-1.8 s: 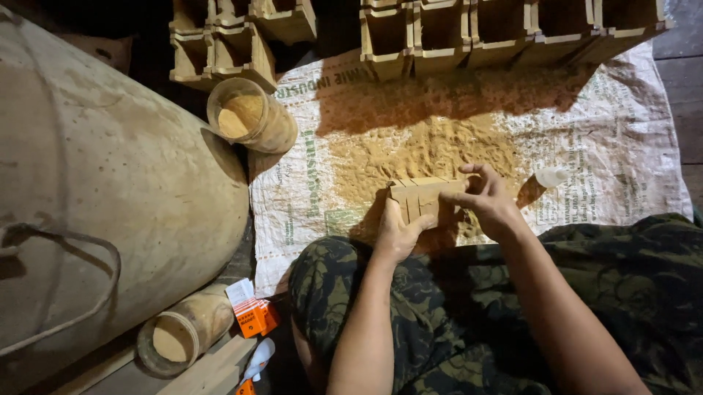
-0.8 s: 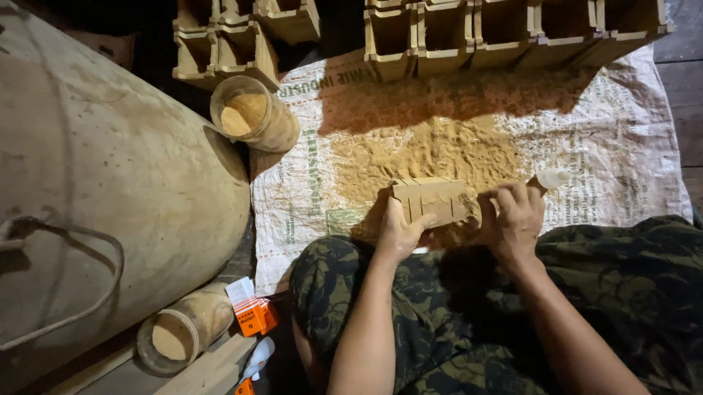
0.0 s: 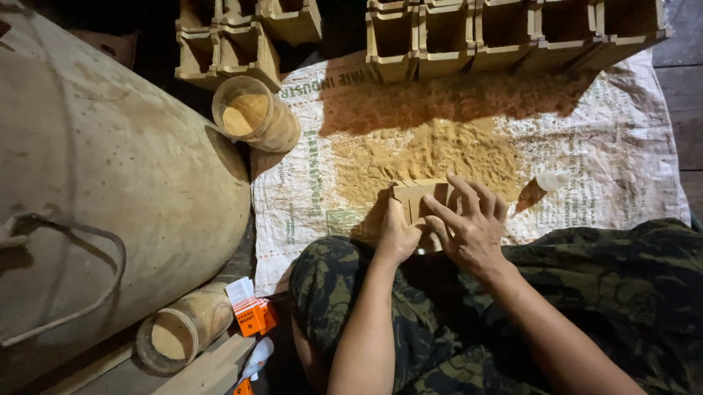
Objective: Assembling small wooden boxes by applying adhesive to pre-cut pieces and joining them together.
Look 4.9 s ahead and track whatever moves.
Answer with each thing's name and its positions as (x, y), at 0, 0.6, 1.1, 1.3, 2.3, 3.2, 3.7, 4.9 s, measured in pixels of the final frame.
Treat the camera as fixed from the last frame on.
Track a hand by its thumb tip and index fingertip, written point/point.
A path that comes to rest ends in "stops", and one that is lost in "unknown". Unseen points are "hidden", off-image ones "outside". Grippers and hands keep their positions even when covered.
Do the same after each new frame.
small slotted wooden box: (422, 200) (424, 200) (430, 202) (432, 204) (439, 208) stops
small white glue bottle: (550, 181) (550, 181) (550, 181) (550, 181) (458, 223) (437, 222) (437, 222) (458, 216)
left hand: (431, 223)/(413, 194) (431, 224)/(410, 193) (440, 222)/(421, 199) (434, 224)/(414, 212) (391, 216)/(412, 203) (386, 200)/(427, 217) (389, 209)/(423, 207) (386, 211)/(421, 215)
right hand: (428, 215)/(426, 200) (433, 217)/(430, 203) (520, 195)/(530, 186) (546, 191)/(585, 182) (453, 228)/(461, 215) (437, 222)/(439, 216) (442, 224)/(438, 219) (463, 217)/(458, 211)

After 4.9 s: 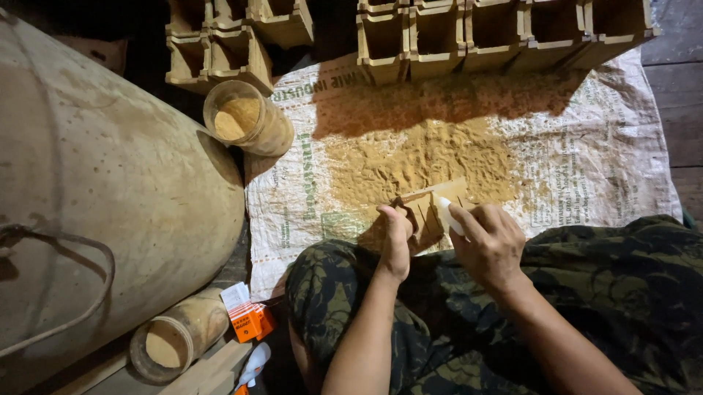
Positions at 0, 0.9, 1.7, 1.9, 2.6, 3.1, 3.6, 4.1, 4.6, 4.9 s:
small slotted wooden box: (433, 211) (430, 212) (436, 212) (427, 197) (370, 165) (365, 175) (412, 212) (442, 244) (447, 263) (394, 237)
small white glue bottle: (451, 217) (469, 213) (516, 196) (533, 190) stops
left hand: (380, 213)/(415, 216) (380, 216)/(402, 210) (417, 214)/(406, 198) (429, 229)/(417, 201) (377, 204)/(364, 188) (379, 207)/(369, 197) (403, 237)/(389, 223) (402, 246)/(421, 245) (430, 262)/(433, 262) (379, 230)/(381, 231)
right hand: (456, 218)/(451, 212) (472, 212)/(469, 209) (504, 200)/(521, 193) (523, 192)/(539, 184) (532, 194)/(552, 188) (538, 201)/(570, 180) (459, 240)/(465, 210) (471, 258)/(482, 258) (498, 243)/(488, 264) (485, 231)/(482, 219)

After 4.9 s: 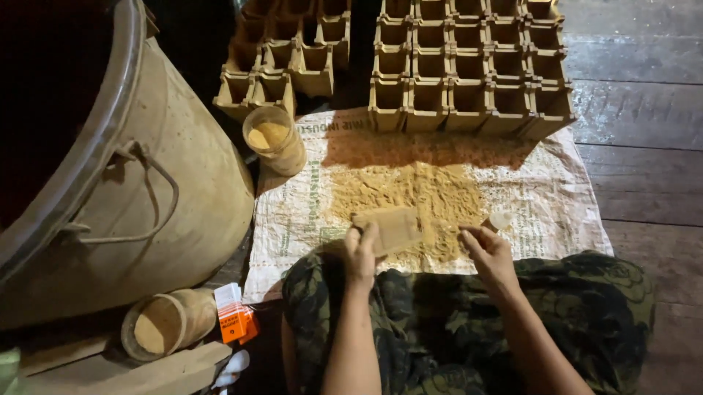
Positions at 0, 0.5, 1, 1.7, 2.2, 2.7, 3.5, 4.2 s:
small slotted wooden box: (388, 230) (351, 208) (363, 208) (395, 212) stops
left hand: (377, 220)/(377, 227) (324, 207)/(334, 209) (334, 205)/(341, 209) (396, 219)/(384, 215) (399, 218)/(389, 210) (397, 221)/(387, 215) (397, 224)/(389, 217) (402, 225)/(390, 226)
right hand: (459, 232)/(458, 226) (405, 223)/(409, 201) (396, 220)/(401, 211) (418, 194)/(422, 190) (423, 202)/(427, 196) (422, 210)/(426, 198) (427, 203)/(430, 197) (428, 203)/(428, 195)

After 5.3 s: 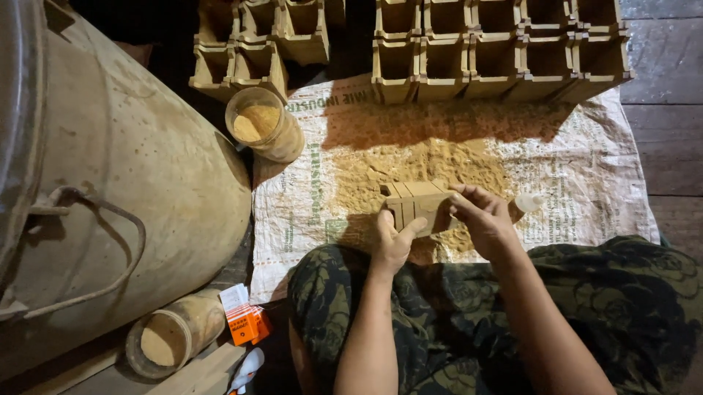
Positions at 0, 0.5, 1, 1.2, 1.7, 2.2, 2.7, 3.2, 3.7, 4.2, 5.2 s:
small slotted wooden box: (417, 205) (423, 205) (416, 205) (396, 197) (392, 198) (416, 206) (420, 211) (419, 211) (389, 197) (402, 200) (418, 214)
left hand: (421, 224)/(403, 226) (427, 231)/(412, 232) (432, 223)/(414, 216) (408, 213)/(388, 209) (397, 208)/(382, 191) (419, 224)/(408, 212) (419, 237)/(416, 227) (422, 231)/(419, 219) (395, 216)/(371, 211) (402, 222)/(390, 214) (414, 238)/(413, 230)
right hand: (451, 195)/(450, 186) (430, 205)/(459, 188) (441, 198)/(443, 185) (449, 195)/(451, 184) (427, 221)/(427, 218) (448, 198)/(448, 199) (426, 206)/(440, 194) (437, 186)/(441, 181) (443, 241)/(441, 211) (460, 205)/(462, 204) (427, 196)/(430, 188)

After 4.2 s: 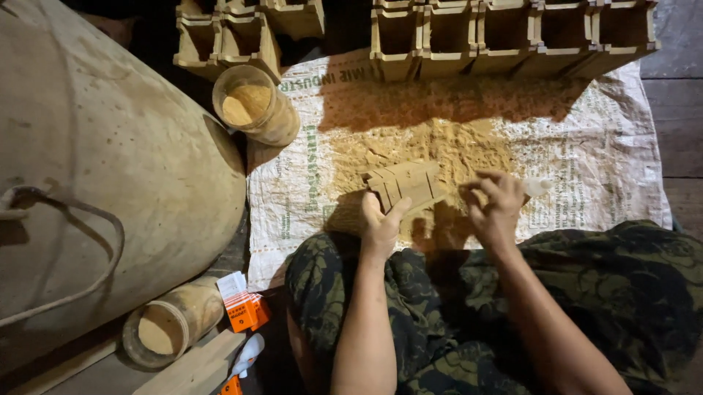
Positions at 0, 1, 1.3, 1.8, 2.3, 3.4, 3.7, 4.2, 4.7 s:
small slotted wooden box: (403, 188) (420, 202) (418, 202) (417, 192) (423, 196) (429, 193) stops
left hand: (404, 211)/(391, 202) (416, 228)/(414, 219) (425, 222)/(425, 218) (416, 209)/(403, 206) (420, 212)/(408, 207) (424, 214)/(414, 205) (424, 216)/(413, 211) (424, 217)/(418, 208) (428, 211)/(419, 205)
right hand: (465, 192)/(467, 191) (430, 184)/(433, 176) (421, 192)/(430, 173) (469, 209)/(458, 198) (466, 180)/(472, 182) (436, 194)/(463, 168) (444, 189)/(466, 170) (440, 185)/(468, 165) (428, 194)/(460, 162)

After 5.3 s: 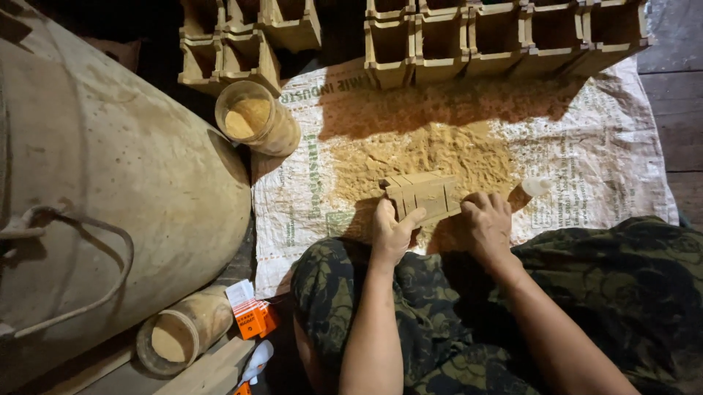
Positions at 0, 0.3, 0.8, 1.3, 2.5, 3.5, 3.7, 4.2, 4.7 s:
small slotted wooden box: (422, 197) (425, 200) (420, 202) (423, 204) (425, 199) (420, 196) (408, 192) (413, 194) (428, 202)
left hand: (418, 216)/(407, 208) (422, 217)/(411, 208) (422, 223)/(414, 220) (425, 229)/(424, 219) (420, 218)/(408, 209) (426, 214)/(417, 202) (414, 209)/(399, 199) (407, 219)/(399, 203) (422, 217)/(414, 208)
right hand: (462, 219)/(463, 215) (457, 188)/(459, 189) (419, 208)/(430, 183) (436, 185)/(437, 175) (464, 213)/(471, 210) (431, 220)/(428, 204) (474, 199)/(478, 193) (450, 221)/(458, 217) (469, 190)/(474, 194)

